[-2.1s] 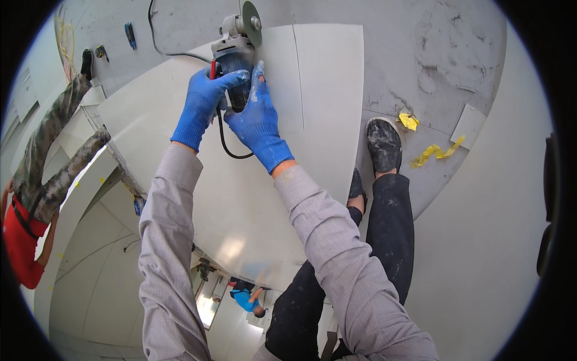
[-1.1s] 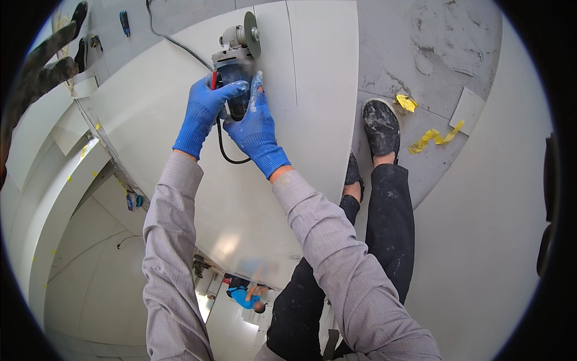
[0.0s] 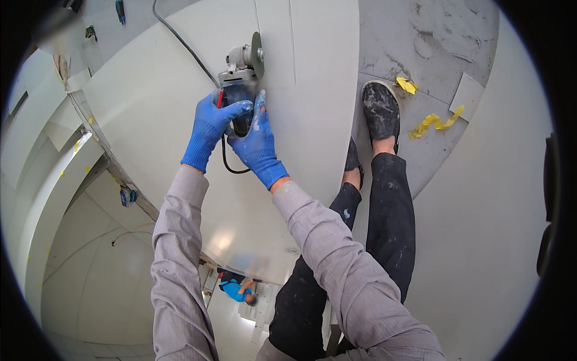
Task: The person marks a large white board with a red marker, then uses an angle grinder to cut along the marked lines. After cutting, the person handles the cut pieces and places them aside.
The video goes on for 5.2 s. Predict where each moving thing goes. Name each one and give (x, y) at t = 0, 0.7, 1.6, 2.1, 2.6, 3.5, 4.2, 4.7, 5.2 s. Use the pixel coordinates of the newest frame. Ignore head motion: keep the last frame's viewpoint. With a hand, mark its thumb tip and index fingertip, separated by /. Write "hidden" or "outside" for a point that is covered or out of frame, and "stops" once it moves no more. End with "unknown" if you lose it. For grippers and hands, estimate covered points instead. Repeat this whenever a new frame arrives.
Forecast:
blue and grey angle grinder: (240, 87) (248, 98) hidden hidden hidden (208, 12) (247, 55) (251, 56) (253, 59)
red marker pencil: (220, 100) (229, 112) (446, 188) hidden hidden outside (271, 46) (276, 51) (280, 52)
left hand: (246, 103)/(240, 96) (251, 117)/(246, 106) (456, 214)/(467, 175) unknown
right hand: (229, 131)/(265, 91) (234, 140)/(272, 103) unknown

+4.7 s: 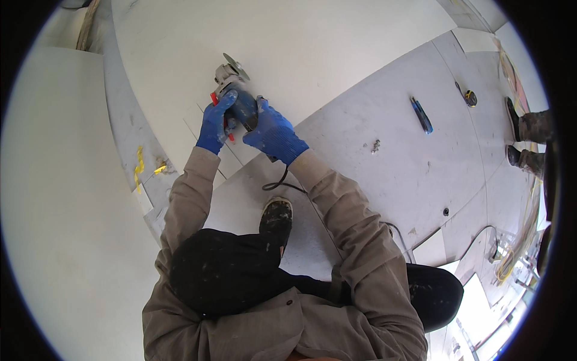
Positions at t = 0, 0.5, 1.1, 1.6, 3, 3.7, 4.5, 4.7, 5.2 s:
blue and grey angle grinder: (238, 97) (237, 96) (237, 97) (243, 103) (250, 107) (254, 113) (268, 135) (269, 136) (274, 143)
red marker pencil: (222, 115) (220, 115) (219, 114) (223, 117) (231, 123) (232, 127) (246, 148) (246, 150) (250, 156)
left hand: (230, 94)/(237, 98) (229, 94)/(235, 98) (230, 93)/(234, 100) (237, 94)/(237, 104) (243, 100)/(240, 115) (249, 105)/(242, 118) (262, 127)/(257, 141) (263, 128)/(258, 143) (271, 138)/(266, 147)
right hand: (249, 135)/(263, 99) (243, 138)/(259, 102) (246, 137)/(259, 103) (251, 139)/(265, 105) (258, 143)/(271, 110) (260, 152)/(275, 115) (275, 174)/(289, 136) (277, 177)/(289, 137) (279, 188)/(296, 144)

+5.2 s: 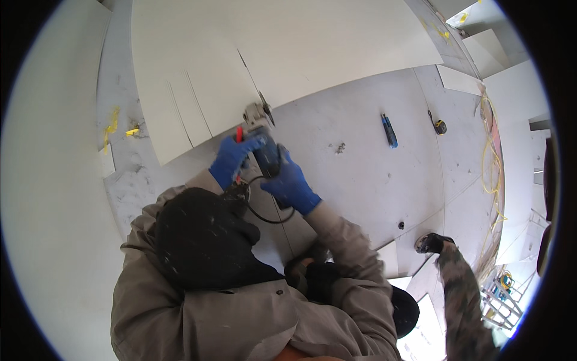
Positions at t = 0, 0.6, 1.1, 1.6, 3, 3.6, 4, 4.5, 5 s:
blue and grey angle grinder: (262, 141) (504, 127) hidden outside outside outside outside outside (290, 9)
red marker pencil: (239, 150) (281, 100) (292, 123) (292, 106) (266, 19) (267, 19) (267, 19) (270, 21) (277, 29)
left hand: (261, 137)/(254, 144) (294, 104)/(292, 111) (302, 116)/(303, 115) (285, 86)/(291, 93) (285, 3)/(280, 6) (285, 4)/(281, 6) (285, 5)/(281, 8) (289, 6)/(286, 9) (298, 16)/(293, 19)
right hand: (261, 182)/(281, 143) (484, 150)/(490, 132) unknown

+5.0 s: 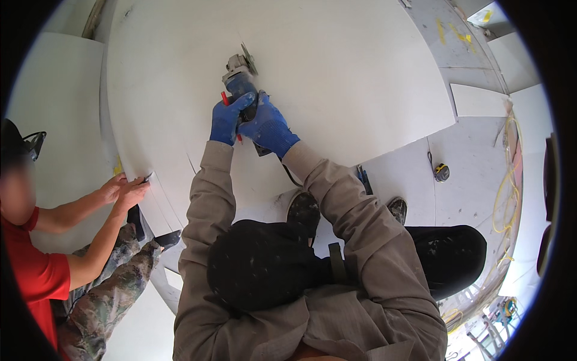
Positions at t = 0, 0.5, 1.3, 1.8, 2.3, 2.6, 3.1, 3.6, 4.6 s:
blue and grey angle grinder: (242, 87) (248, 98) (255, 110) (258, 111) (260, 114) (305, 71) (295, 15) (292, 91) (257, 100)
red marker pencil: (231, 114) (237, 126) (244, 139) (247, 138) (248, 139) (292, 108) (313, 51) (303, 125) (299, 211)
left hand: (248, 96)/(249, 95) (254, 109)/(255, 106) (261, 122)/(262, 119) (265, 124)/(265, 121) (271, 131)/(267, 125) (312, 88)/(314, 87) (313, 17)/(317, 28) (313, 110)/(311, 111) (279, 201)/(288, 194)
right hand: (238, 127)/(264, 93) (244, 139)/(270, 104) (252, 151)/(278, 114) (256, 153)/(280, 117) (259, 160)/(284, 120) (330, 130)/(330, 68) (355, 33)/outside (343, 102)/(303, 77) (305, 109)/(267, 79)

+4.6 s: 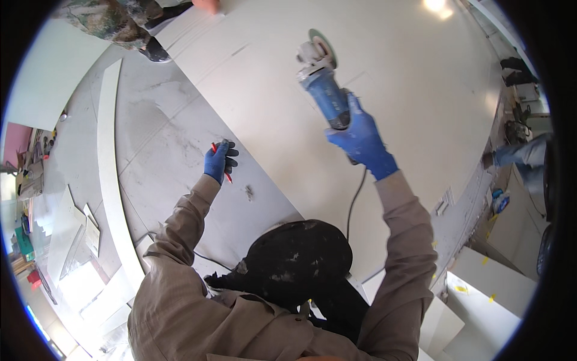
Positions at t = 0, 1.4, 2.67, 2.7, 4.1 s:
blue and grey angle grinder: (325, 87) (247, 73) (250, 73) (250, 73) (265, 86)
red marker pencil: (222, 162) (216, 147) (215, 147) (216, 146) (240, 170)
left hand: (226, 140)/(234, 146) (214, 131)/(221, 132) (215, 130)/(219, 132) (215, 130)/(219, 132) (250, 156)/(251, 160)
right hand: (330, 130)/(345, 92) (259, 103)/(269, 79) (262, 104)/(272, 79) (264, 104)/(274, 79) (280, 121)/(290, 92)

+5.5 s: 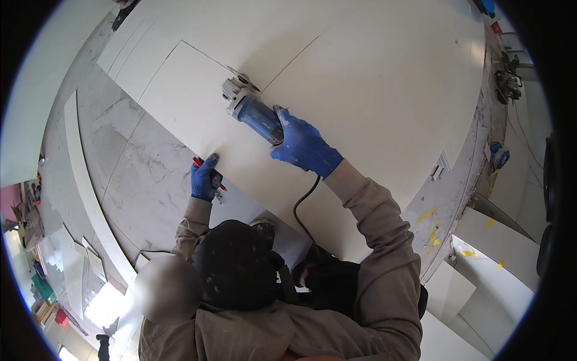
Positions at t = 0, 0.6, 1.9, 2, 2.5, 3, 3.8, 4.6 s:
blue and grey angle grinder: (252, 110) (259, 111) (384, 86) (408, 83) (387, 94) (289, 72) (287, 68) (291, 71)
red marker pencil: (209, 174) (208, 174) (246, 290) (243, 280) (234, 273) (221, 264) (244, 250) (245, 251)
left hand: (214, 156)/(215, 155) (214, 156)/(215, 154) (245, 290)/(238, 284) (245, 279)/(239, 277) (206, 274)/(204, 275) (228, 243)/(229, 238) (239, 231)/(243, 229) (239, 230)/(243, 228)
right hand: (276, 146)/(281, 107) (283, 154)/(288, 111) (390, 121)/(396, 90) (411, 114)/(417, 85) (398, 131)/(401, 93) (306, 104)/(310, 74) (303, 103)/(304, 73) (305, 105)/(308, 80)

